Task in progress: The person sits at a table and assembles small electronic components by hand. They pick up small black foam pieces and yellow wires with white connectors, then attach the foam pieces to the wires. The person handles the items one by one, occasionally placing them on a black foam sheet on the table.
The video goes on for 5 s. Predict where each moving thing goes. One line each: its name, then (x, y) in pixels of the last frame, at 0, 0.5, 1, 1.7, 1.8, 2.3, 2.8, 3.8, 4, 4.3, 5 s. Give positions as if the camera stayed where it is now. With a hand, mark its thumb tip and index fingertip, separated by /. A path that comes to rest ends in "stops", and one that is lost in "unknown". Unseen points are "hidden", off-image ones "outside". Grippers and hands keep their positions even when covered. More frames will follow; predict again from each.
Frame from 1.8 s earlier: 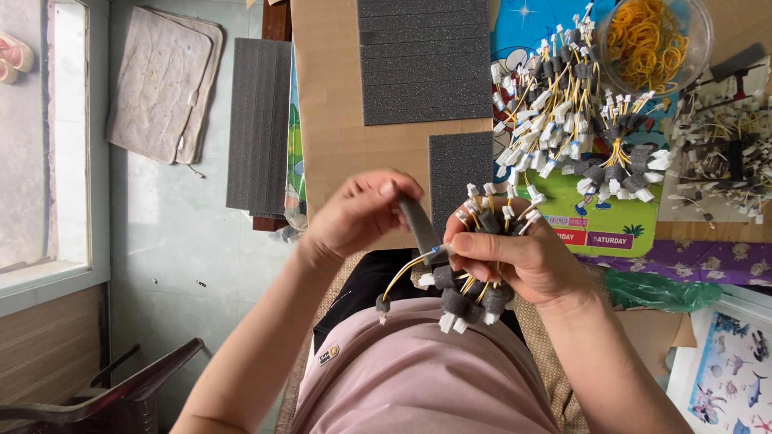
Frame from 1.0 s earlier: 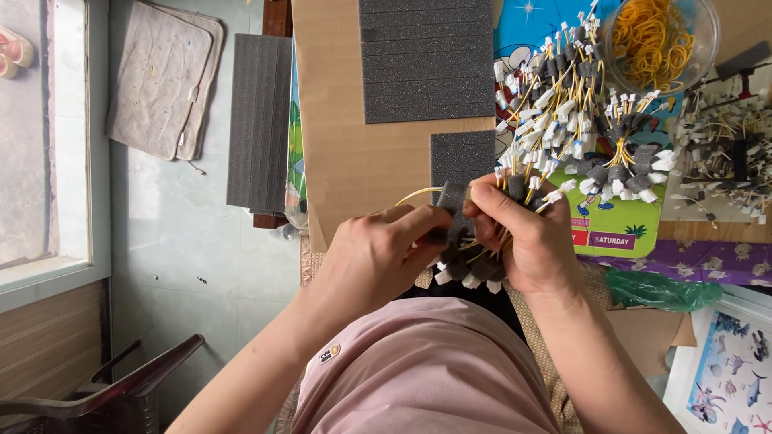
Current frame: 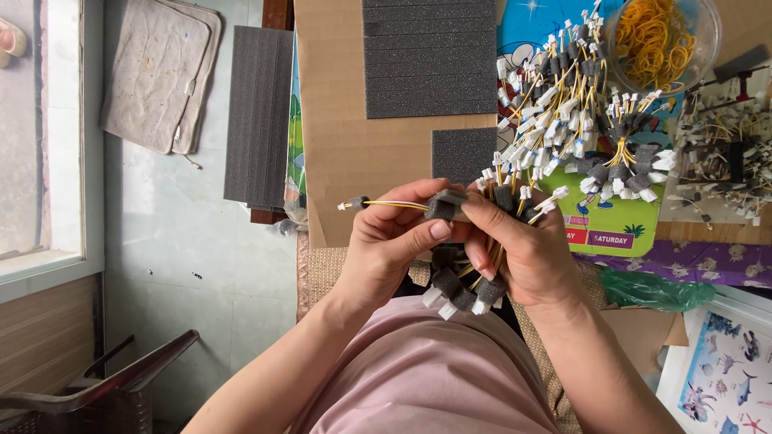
bunch of foam-wrapped yellow wires: (495, 247) (484, 252) (492, 242) (481, 231) (477, 231) (471, 227) (499, 159) (490, 239) (487, 234) (485, 232) (481, 232)
yellow wire with white connectors: (396, 204) (390, 212) (426, 217) hidden hidden hidden hidden hidden hidden hidden hidden
dark foam strip: (443, 206) (434, 209) (431, 268) hidden hidden hidden hidden hidden hidden hidden hidden
dark foam strip: (463, 136) (463, 136) (463, 136) (479, 137) (489, 139) (418, 128) (331, 141) (450, 193) (446, 192) stops
yellow wire with white connectors: hidden hidden hidden hidden hidden hidden hidden (419, 150) (434, 153) (423, 144) (422, 148)
yellow wire with white connectors: hidden hidden hidden hidden hidden hidden hidden (375, 145) (422, 134) (376, 116) (381, 125)
left hand: (439, 228)/(443, 184) (433, 225)/(433, 191) (452, 261)/(433, 265) (479, 152)/(474, 132) (482, 152)/(484, 126) (388, 71)/(415, 101) (321, 132)/(318, 112) (442, 187)/(446, 173) (445, 191)/(446, 183) (443, 194)/(441, 178) (438, 187)/(427, 185)
right hand: (474, 202)/(474, 198) (466, 199)/(459, 211) (481, 194)/(458, 166) (464, 199)/(463, 203) (463, 196)/(461, 193) (461, 191)/(458, 193) (485, 126)/(492, 124) (487, 188)/(471, 180) (477, 189)/(464, 177) stops

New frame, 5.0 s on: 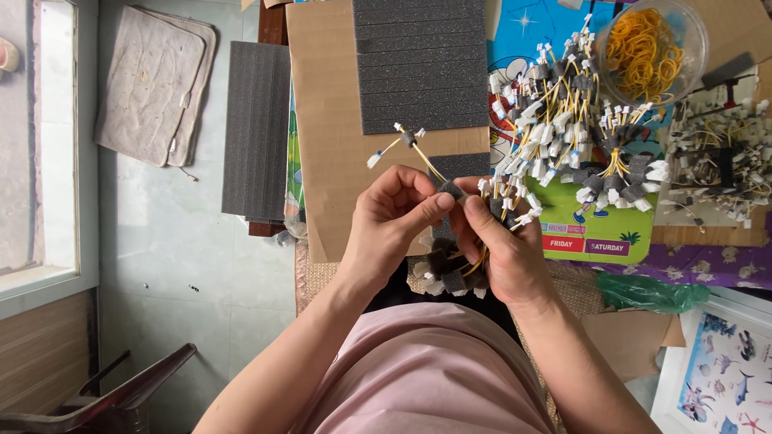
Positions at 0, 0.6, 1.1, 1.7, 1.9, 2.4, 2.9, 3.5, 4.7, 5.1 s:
bunch of foam-wrapped yellow wires: (485, 241) (486, 242) (489, 248) (500, 252) (498, 252) (498, 261) (507, 242) (495, 245) (488, 247) (483, 246)
dark foam strip: (448, 201) (448, 203) (429, 227) (453, 212) (447, 218) (443, 207) (472, 215) (458, 203) (452, 218) (443, 287)
yellow wire with white connectors: (427, 160) (426, 164) (432, 173) (443, 156) (422, 167) (409, 239) (432, 171) (393, 194) (393, 218) (464, 255)
yellow wire with white connectors: (394, 143) (399, 151) (405, 159) (391, 163) stops
left hand: (443, 198)/(433, 196) (445, 201)/(433, 198) (404, 176)/(405, 168) (399, 181)/(403, 172) (425, 241)/(432, 235) (422, 182)/(439, 136) (454, 249)/(463, 231) (442, 233)/(451, 150) (457, 235)/(450, 196) (468, 290)/(459, 280)
right hand: (476, 201)/(463, 187) (471, 203)/(460, 191) (481, 206)/(466, 193) (500, 210)/(487, 197) (497, 208)/(484, 199) (474, 225)/(476, 229) (504, 186)/(498, 201) (483, 212)/(479, 205) (481, 206)/(472, 220) (471, 218)/(476, 209)

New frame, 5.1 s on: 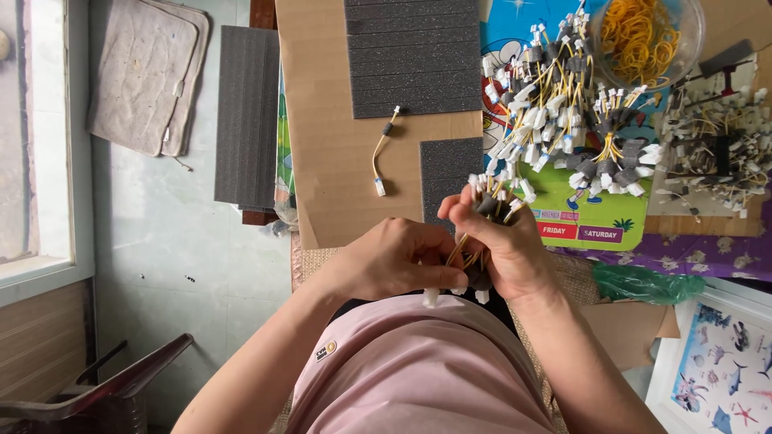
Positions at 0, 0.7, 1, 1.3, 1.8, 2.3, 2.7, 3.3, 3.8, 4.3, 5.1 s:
bunch of foam-wrapped yellow wires: (476, 239) (454, 236) (462, 240) (466, 237) (465, 235) (469, 232) (471, 237) (480, 245) (486, 273) (494, 250) (491, 249)
yellow wire with white connectors: (376, 151) (403, 167) (406, 192) (422, 176) (421, 186) (420, 141) (420, 143) (414, 156) (387, 250) (393, 219) (403, 171)
dark foam strip: (451, 146) (451, 146) (451, 146) (431, 132) (394, 108) (442, 191) (442, 196) (449, 204) (429, 222) (454, 214) (456, 193)
left hand: (461, 283)/(452, 273) (401, 158)/(399, 169) (410, 145)/(404, 141) (481, 167)/(489, 146) (329, 62)/(357, 102) (436, 202)/(426, 149) (434, 199)/(420, 160) (431, 215)/(428, 195) (406, 182)/(427, 174) (436, 221)/(448, 181) (445, 230)/(452, 166)
right hand: (464, 211)/(469, 201) (435, 202)/(429, 190) (441, 215)/(438, 212) (450, 208)/(447, 206) (449, 206)/(446, 203) (450, 201)/(448, 191) (450, 203)/(448, 189) (475, 204)/(466, 188) (468, 236)/(460, 235) (468, 212)/(471, 218) (475, 211)/(476, 203)

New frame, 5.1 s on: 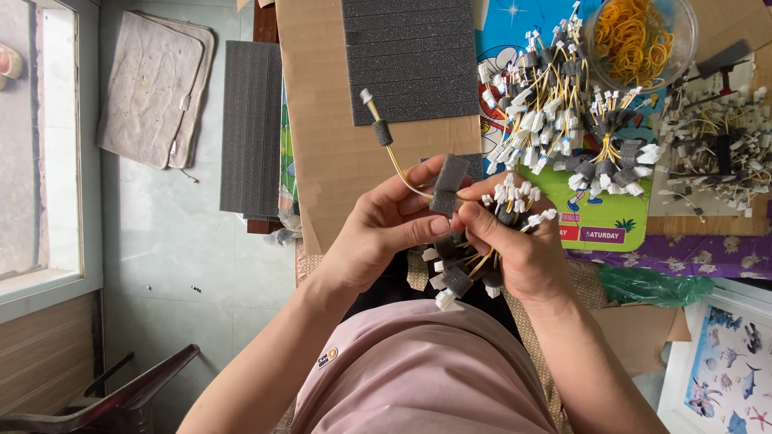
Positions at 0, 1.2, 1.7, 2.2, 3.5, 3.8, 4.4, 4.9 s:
bunch of foam-wrapped yellow wires: (489, 244) (488, 239) (496, 238) (489, 223) (524, 129) (474, 229) (481, 228) (494, 228)
yellow wire with white connectors: (397, 166) (454, 225) hidden hidden hidden hidden hidden hidden
dark foam strip: (448, 186) (445, 265) hidden hidden hidden hidden hidden hidden
dark foam strip: (452, 160) (452, 160) (452, 160) (476, 165) (350, 187) (393, 218) (401, 212) (379, 195)
yellow wire with white connectors: hidden hidden hidden hidden hidden (427, 173) (437, 191) (452, 187)
yellow wire with white connectors: hidden hidden hidden hidden hidden (397, 147) (416, 185) (393, 197)
left hand: (442, 226)/(448, 163) (447, 248)/(436, 251) (458, 210)/(448, 216) (475, 176)/(473, 160) (355, 178)/(362, 150) (410, 174)/(438, 171) (415, 192)/(406, 201) (383, 169)/(388, 177)
right hand: (471, 206)/(473, 198) (485, 190)/(466, 168) (471, 203)/(476, 195) (476, 191)/(480, 188) (499, 114)/(510, 104) (466, 175)/(456, 189) (457, 197)/(458, 187) (492, 178)/(490, 184)

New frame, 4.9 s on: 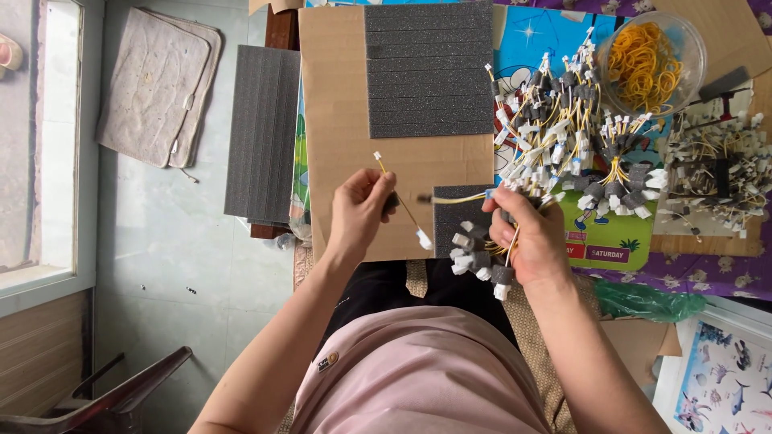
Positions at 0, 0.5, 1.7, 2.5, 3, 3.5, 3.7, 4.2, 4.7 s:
bunch of foam-wrapped yellow wires: (501, 241) (477, 249) (485, 248) (492, 255) (494, 274) (499, 261) (497, 259) (502, 253) (501, 248)
dark foam strip: (390, 203) (434, 214) (447, 201) (443, 211) (427, 229) (444, 209) (442, 208) (470, 211) (467, 188)
yellow wire with white connectors: (461, 199) (411, 174) (415, 163) (402, 182) (397, 268) (417, 234) (414, 233) (429, 183) (420, 174)
yellow wire with white connectors: (404, 206) (407, 174) stops
left hand: (393, 177)/(396, 185) (429, 190)/(440, 203) (446, 206)/(428, 189) (435, 223)/(442, 203) (406, 212)/(434, 193) (432, 200)/(437, 186) (434, 196)/(435, 182) (454, 238)/(458, 217) (456, 246)/(469, 194)
right hand: (501, 193)/(498, 198) (461, 213)/(461, 210) (468, 209)/(469, 198) (482, 213)/(471, 203) (469, 263)/(462, 249) (476, 233)/(479, 229) (473, 233)/(475, 233) (494, 200)/(494, 202) (482, 221)/(491, 209)

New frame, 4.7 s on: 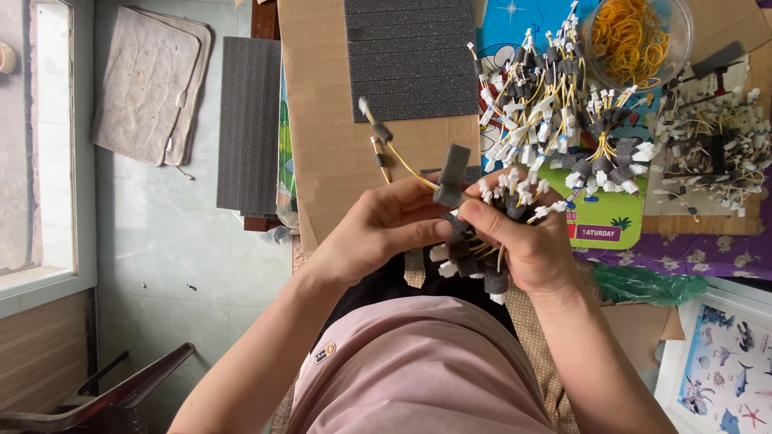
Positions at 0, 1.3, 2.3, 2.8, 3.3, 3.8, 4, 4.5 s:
bunch of foam-wrapped yellow wires: (492, 235) (494, 245) (487, 249) (466, 248) (476, 241) (475, 241) (473, 241) (479, 236)
dark foam strip: (452, 176) (427, 219) hidden hidden hidden hidden hidden hidden
yellow wire with white connectors: (405, 164) (376, 188) hidden hidden hidden hidden hidden hidden
yellow wire with white connectors: (382, 169) (382, 169) (392, 183) (398, 198) (419, 200) (436, 201) (431, 208) (425, 130)
dark foam strip: (455, 176) (455, 176) (455, 176) (455, 176) (490, 180) (393, 124) (398, 193) (423, 221)
left hand: (444, 236)/(457, 182) (432, 223)/(431, 213) (395, 206)/(401, 203) (416, 214)/(410, 208) (473, 185)/(486, 167) (353, 103)/(364, 115) (399, 171)/(401, 143) (440, 192)/(433, 155)
right hand: (471, 209)/(480, 197) (468, 201)/(466, 193) (463, 217)/(459, 204) (444, 215)/(438, 210) (471, 207)/(468, 206) (468, 207)/(462, 207) (466, 202)/(459, 205) (465, 202)/(461, 189)

